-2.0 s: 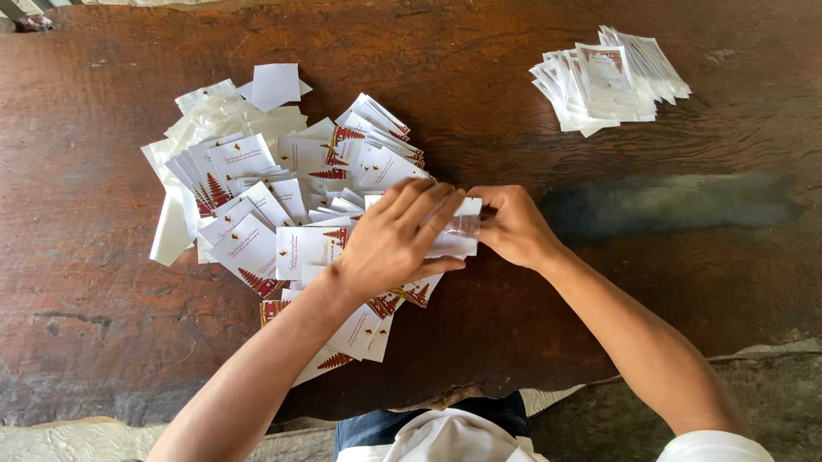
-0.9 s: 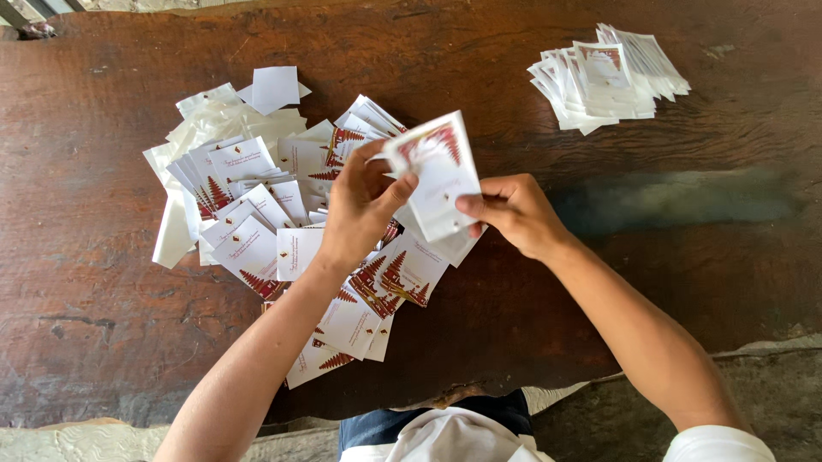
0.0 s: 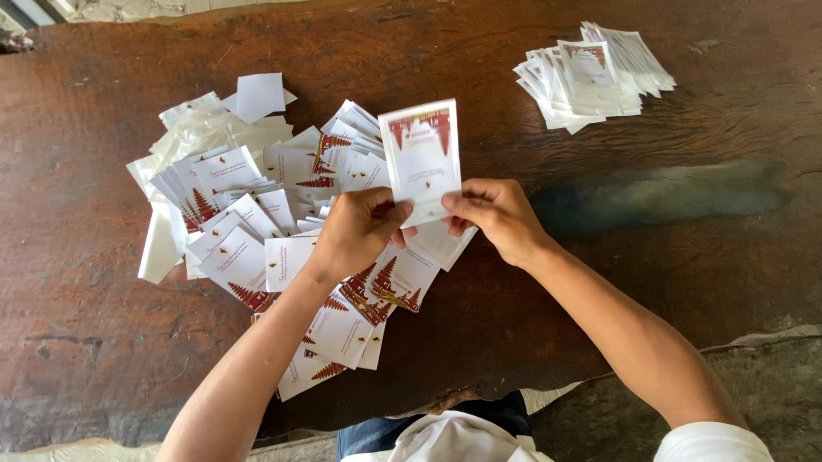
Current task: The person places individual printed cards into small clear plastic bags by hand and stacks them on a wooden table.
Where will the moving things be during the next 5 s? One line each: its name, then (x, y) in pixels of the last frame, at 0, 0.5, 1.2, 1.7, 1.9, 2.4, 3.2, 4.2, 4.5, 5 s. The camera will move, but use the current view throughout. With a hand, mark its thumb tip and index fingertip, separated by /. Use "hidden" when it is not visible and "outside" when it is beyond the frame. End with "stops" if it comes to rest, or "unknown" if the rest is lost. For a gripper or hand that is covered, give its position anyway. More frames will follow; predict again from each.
clear plastic bag with printed card inside: (423, 162) (593, 73) (579, 81) stops
small clear plastic bag: (437, 240) (437, 240) (437, 240) (432, 223) (439, 217) (408, 196) (399, 215) (303, 163) (332, 175) (385, 198)
white card with red temple print: hidden (382, 176) (382, 176) (382, 176) (382, 176) (382, 176) (382, 176) (400, 161) (434, 164) (459, 172)
left hand: (407, 209)/(411, 217) (390, 199)/(396, 204) (283, 134)/(306, 142) (298, 147)/(316, 156) (312, 152)/(321, 151) (434, 228)/(402, 158) (443, 240)/(418, 180) (347, 189)/(318, 132) (378, 193)/(350, 133) (426, 225)/(399, 163)
right hand: (439, 197)/(441, 210) (631, 76)/(632, 108) (474, 138)/(479, 130) (413, 215)/(408, 166) (433, 198)/(425, 163) (434, 189)/(431, 184) (424, 204)/(439, 221) (402, 171)/(410, 127) (447, 153)/(453, 145) (461, 188)/(465, 177)

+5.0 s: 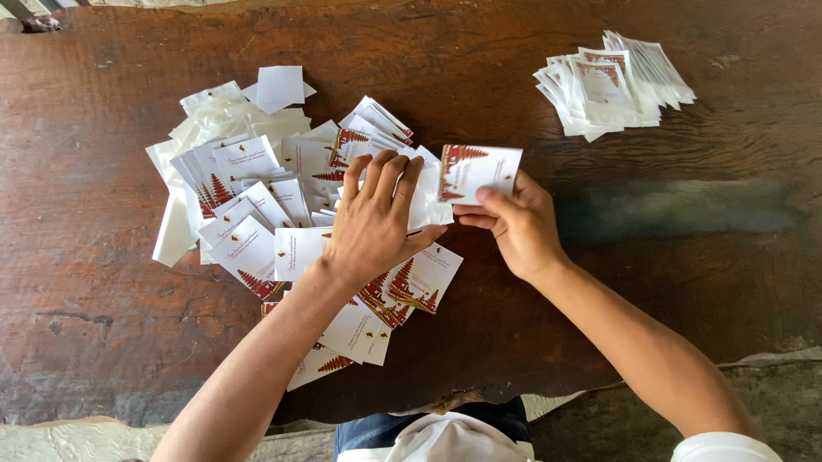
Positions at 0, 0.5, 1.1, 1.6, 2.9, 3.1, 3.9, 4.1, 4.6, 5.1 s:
small clear plastic bag: (405, 196) (402, 198) (407, 211) (404, 211) (448, 210) (465, 205) (443, 200) (459, 160) (465, 178) (454, 161)
white card with red temple print: (479, 175) (474, 200) (460, 212) (454, 212) (441, 209) (456, 203) (439, 197) (459, 153) (467, 172) (456, 153)
left hand: (442, 226)/(419, 162) (442, 233)/(417, 163) (444, 242)/(436, 175) (450, 243)/(437, 175) (436, 205)/(404, 147) (416, 208)/(420, 197) (404, 184)/(414, 172) (428, 197)/(424, 183) (436, 215)/(440, 224) (432, 213)/(440, 224)
right hand: (479, 190)/(483, 180) (473, 213)/(463, 194) (461, 224)/(455, 218) (486, 211)/(488, 217) (471, 218)/(477, 214) (468, 213)/(498, 213) (476, 221)/(476, 227) (470, 201)/(468, 201) (459, 211)/(455, 213) (467, 201)/(468, 207)

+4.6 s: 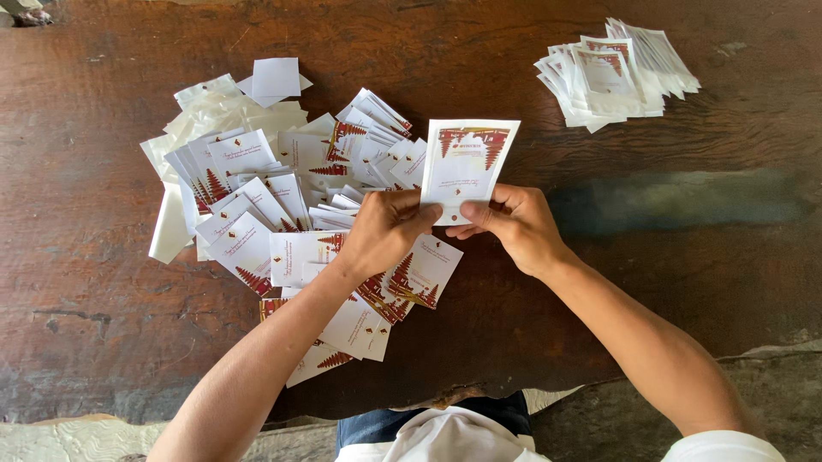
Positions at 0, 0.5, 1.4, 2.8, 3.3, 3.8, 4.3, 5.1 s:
small clear plastic bag: (464, 171) (453, 153) (616, 84) stops
white card with red temple print: (465, 164) (453, 146) (615, 79) stops
small clear plastic bag: hidden hidden hidden (323, 93) (429, 161) (421, 135) (416, 174) (402, 161)
left hand: (434, 209)/(438, 217) (430, 206)/(438, 218) (349, 143)/(368, 150) (267, 113)/(283, 133) (390, 175)/(385, 127) (415, 186)/(413, 186) (424, 194)/(422, 192) (424, 198)/(423, 200)
right hand: (458, 205)/(453, 206) (466, 194)/(466, 200) (643, 98)/(652, 121) (350, 71)/(339, 61) (467, 134)/(467, 120) (490, 126)/(479, 123) (431, 189)/(438, 195) (445, 202)/(450, 199)

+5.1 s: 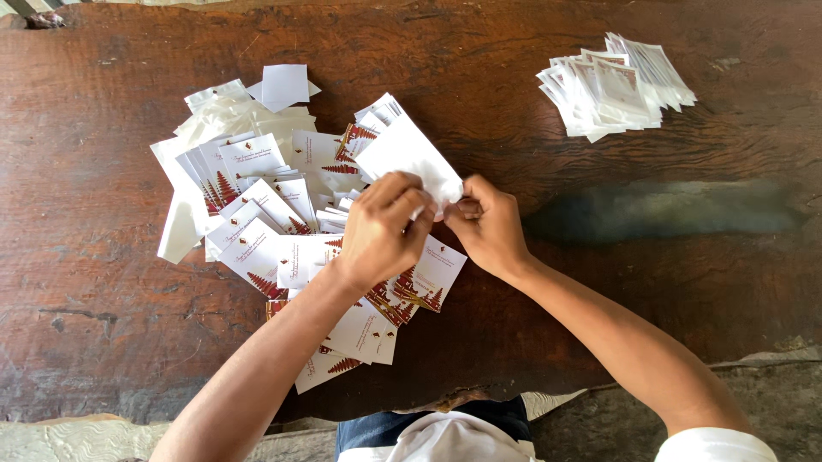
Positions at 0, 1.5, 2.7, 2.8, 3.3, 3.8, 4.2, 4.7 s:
small clear plastic bag: (410, 168) (404, 199) (390, 190) (391, 189) (394, 195) (406, 213) stops
white card with red temple print: (430, 272) (430, 272) (437, 274) (438, 272) (486, 204) (472, 212) (471, 213) (459, 208)
left hand: (431, 205)/(431, 206) (448, 233)/(432, 177) (430, 226)/(413, 162) (430, 227)/(413, 162) (437, 230)/(415, 166) (454, 256)/(437, 186) (452, 254)/(439, 184) (451, 250)/(435, 177)
right hand: (451, 208)/(456, 205) (441, 211)/(435, 211) (451, 317)/(434, 247) (449, 315)/(437, 246) (477, 233)/(474, 181) (459, 234)/(462, 191) (466, 238)/(462, 190) (488, 205)/(487, 198)

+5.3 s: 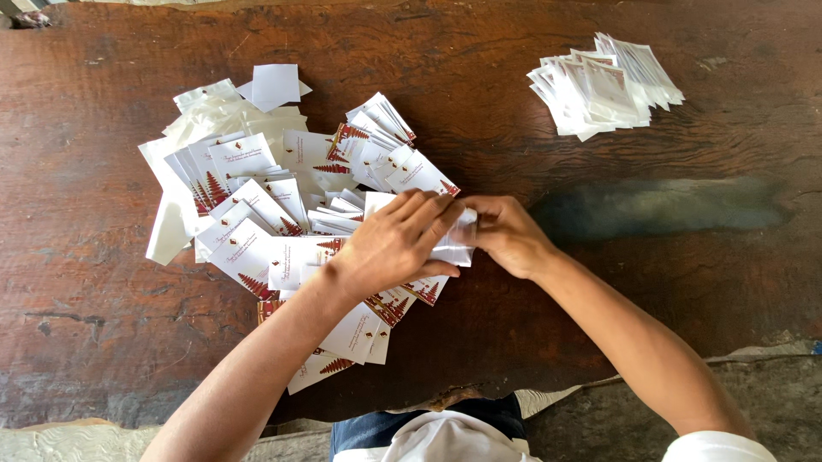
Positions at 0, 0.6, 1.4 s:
small clear plastic bag: (421, 228) (446, 207) (430, 207)
white card with red temple print: (428, 230) (439, 203) (425, 201)
left hand: (464, 281)/(460, 212) (415, 201)/(410, 195) (398, 190)/(401, 196)
right hand: (444, 231)/(442, 223) (453, 215)/(474, 219) (448, 243)/(459, 246)

